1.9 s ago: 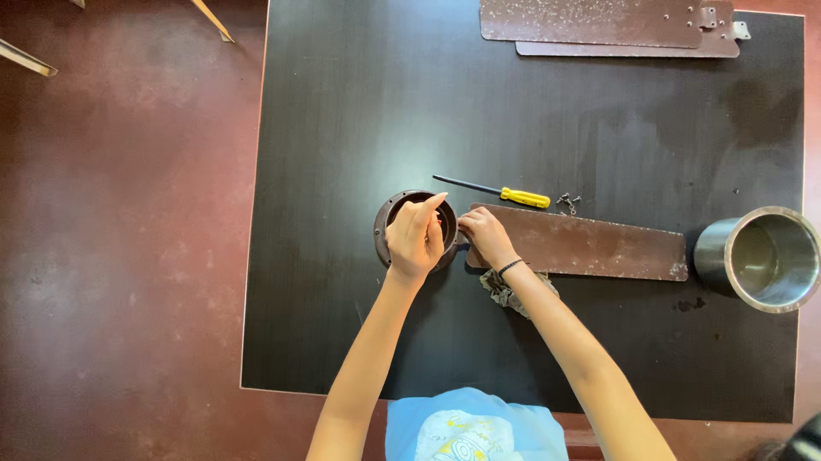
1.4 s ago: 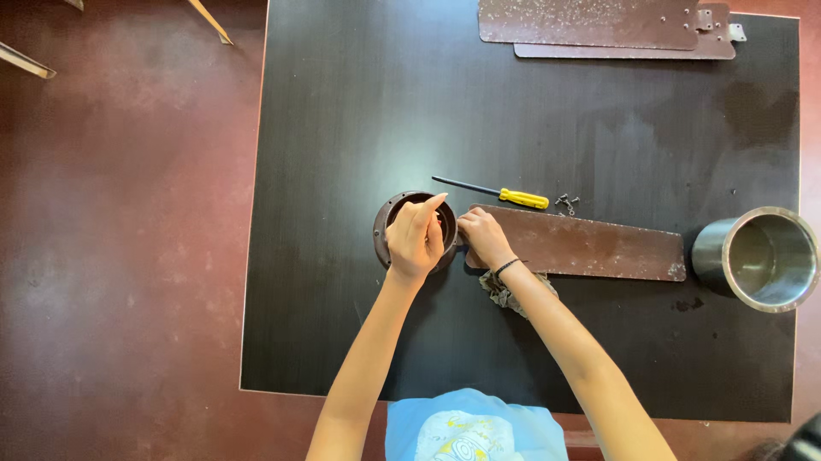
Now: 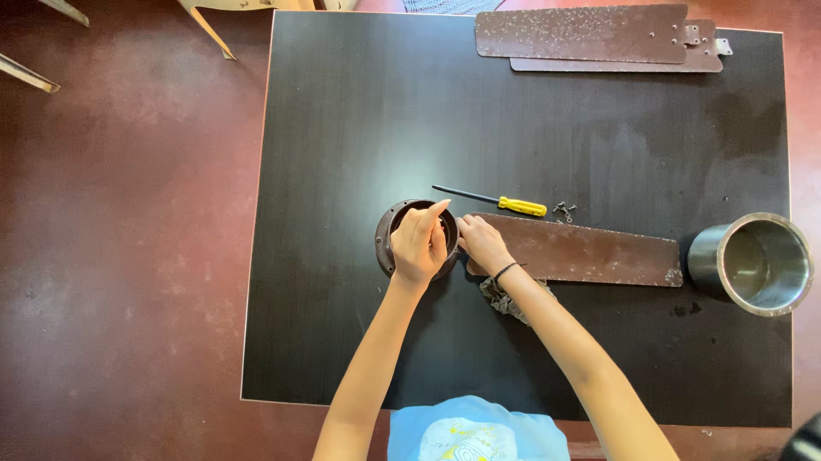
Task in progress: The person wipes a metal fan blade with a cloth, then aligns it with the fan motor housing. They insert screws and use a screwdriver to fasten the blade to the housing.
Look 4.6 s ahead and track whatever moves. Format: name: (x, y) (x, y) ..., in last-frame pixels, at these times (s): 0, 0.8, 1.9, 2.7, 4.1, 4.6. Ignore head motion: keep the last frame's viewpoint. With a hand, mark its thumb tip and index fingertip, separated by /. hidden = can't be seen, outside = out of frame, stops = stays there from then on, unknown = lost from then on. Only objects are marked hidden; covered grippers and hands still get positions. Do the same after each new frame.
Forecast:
yellow-handled screwdriver: (503, 202) (506, 201) (517, 268) (500, 262) hidden (527, 248)
left hand: (435, 215)/(440, 200) (438, 212)/(443, 198) (437, 205)/(443, 189) (439, 203)/(443, 188) (502, 218)/(497, 204) (491, 217)/(491, 205)
right hand: (460, 237)/(462, 232) (517, 205)/(514, 197) (477, 213)/(507, 204) (474, 208)/(502, 204) (485, 213)/(491, 202) (483, 220)/(494, 200)

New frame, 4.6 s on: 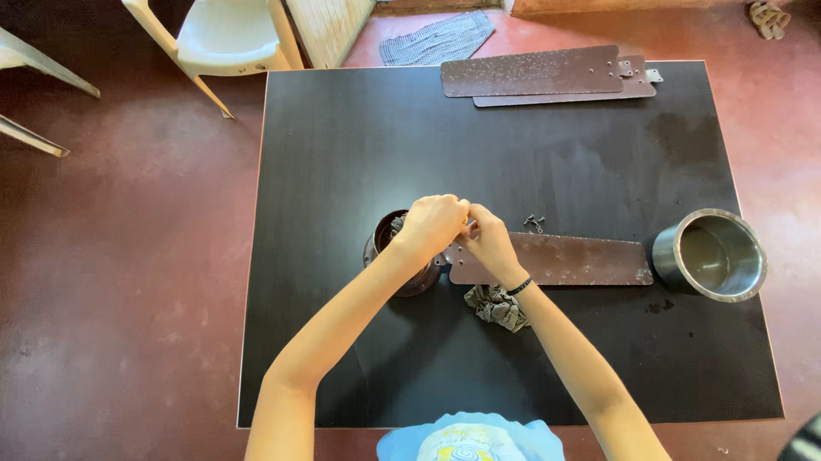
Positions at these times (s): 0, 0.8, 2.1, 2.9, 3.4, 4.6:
left hand: (458, 226)/(456, 216) (460, 228)/(460, 219) (459, 233)/(456, 227) (458, 234)/(457, 227) (458, 230)/(460, 225) (436, 216)/(442, 206)

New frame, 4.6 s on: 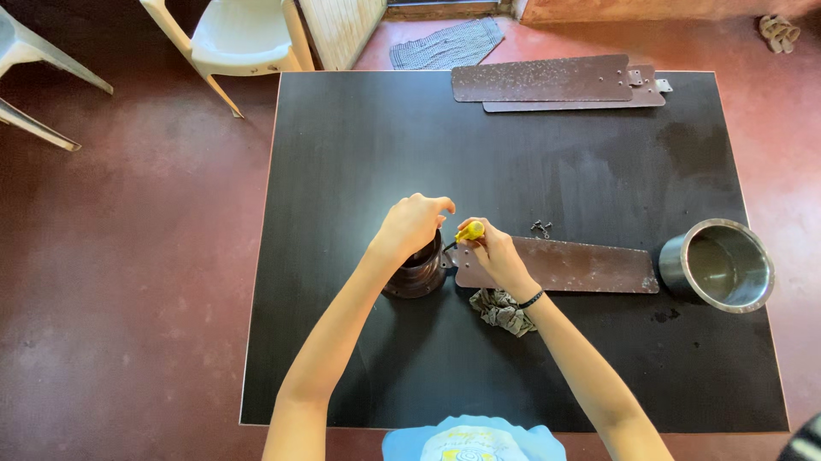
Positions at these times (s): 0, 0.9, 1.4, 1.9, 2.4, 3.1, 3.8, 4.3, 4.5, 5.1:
yellow-handled screwdriver: (467, 234) (462, 236) (462, 229) (469, 229) (466, 233) (459, 248) (464, 232) (463, 235) (462, 238) (452, 242)
brown metal fan blade: (558, 265) (558, 265) (553, 286) (553, 281) (555, 281) (557, 278) (557, 278) (555, 278) (555, 277) (555, 285)
left hand: (444, 220)/(450, 210) (444, 220)/(449, 209) (439, 220)/(449, 206) (440, 216)/(452, 206) (442, 217)/(453, 204) (442, 217)/(450, 206) (438, 206)/(438, 204) (435, 207)/(436, 203) stops
right hand: (466, 240)/(464, 225) (456, 241)/(467, 229) (448, 231)/(464, 217) (458, 231)/(469, 218) (455, 237)/(464, 223) (458, 264)/(458, 249) (455, 230)/(464, 225) (456, 229)/(464, 226) (453, 232)/(462, 229) (444, 244)/(451, 233)

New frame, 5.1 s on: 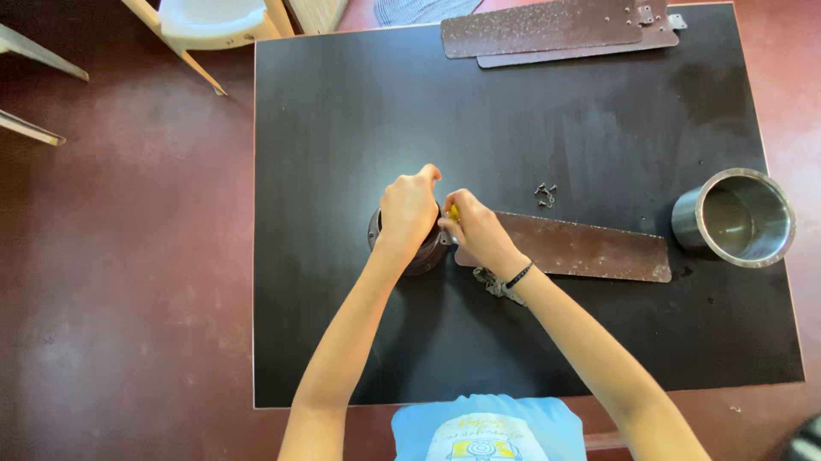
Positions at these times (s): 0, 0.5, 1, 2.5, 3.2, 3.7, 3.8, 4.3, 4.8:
yellow-handled screwdriver: (453, 214) (455, 209) (455, 212) (445, 279) (333, 251) (331, 241) stops
left hand: (430, 182)/(433, 175) (422, 187)/(429, 169) (425, 189)/(430, 167) (429, 290)/(429, 276) (336, 269)/(337, 266) (335, 259)/(334, 259) (338, 259)/(335, 260) (344, 258)/(339, 258) (349, 264)/(343, 260)
right hand: (444, 216)/(451, 204) (448, 212)/(456, 198) (449, 211)/(457, 198) (462, 280)/(458, 269) (346, 255)/(352, 248) (339, 248)/(348, 244) (340, 248)/(348, 241) (343, 249)/(351, 241) (364, 257)/(368, 250)

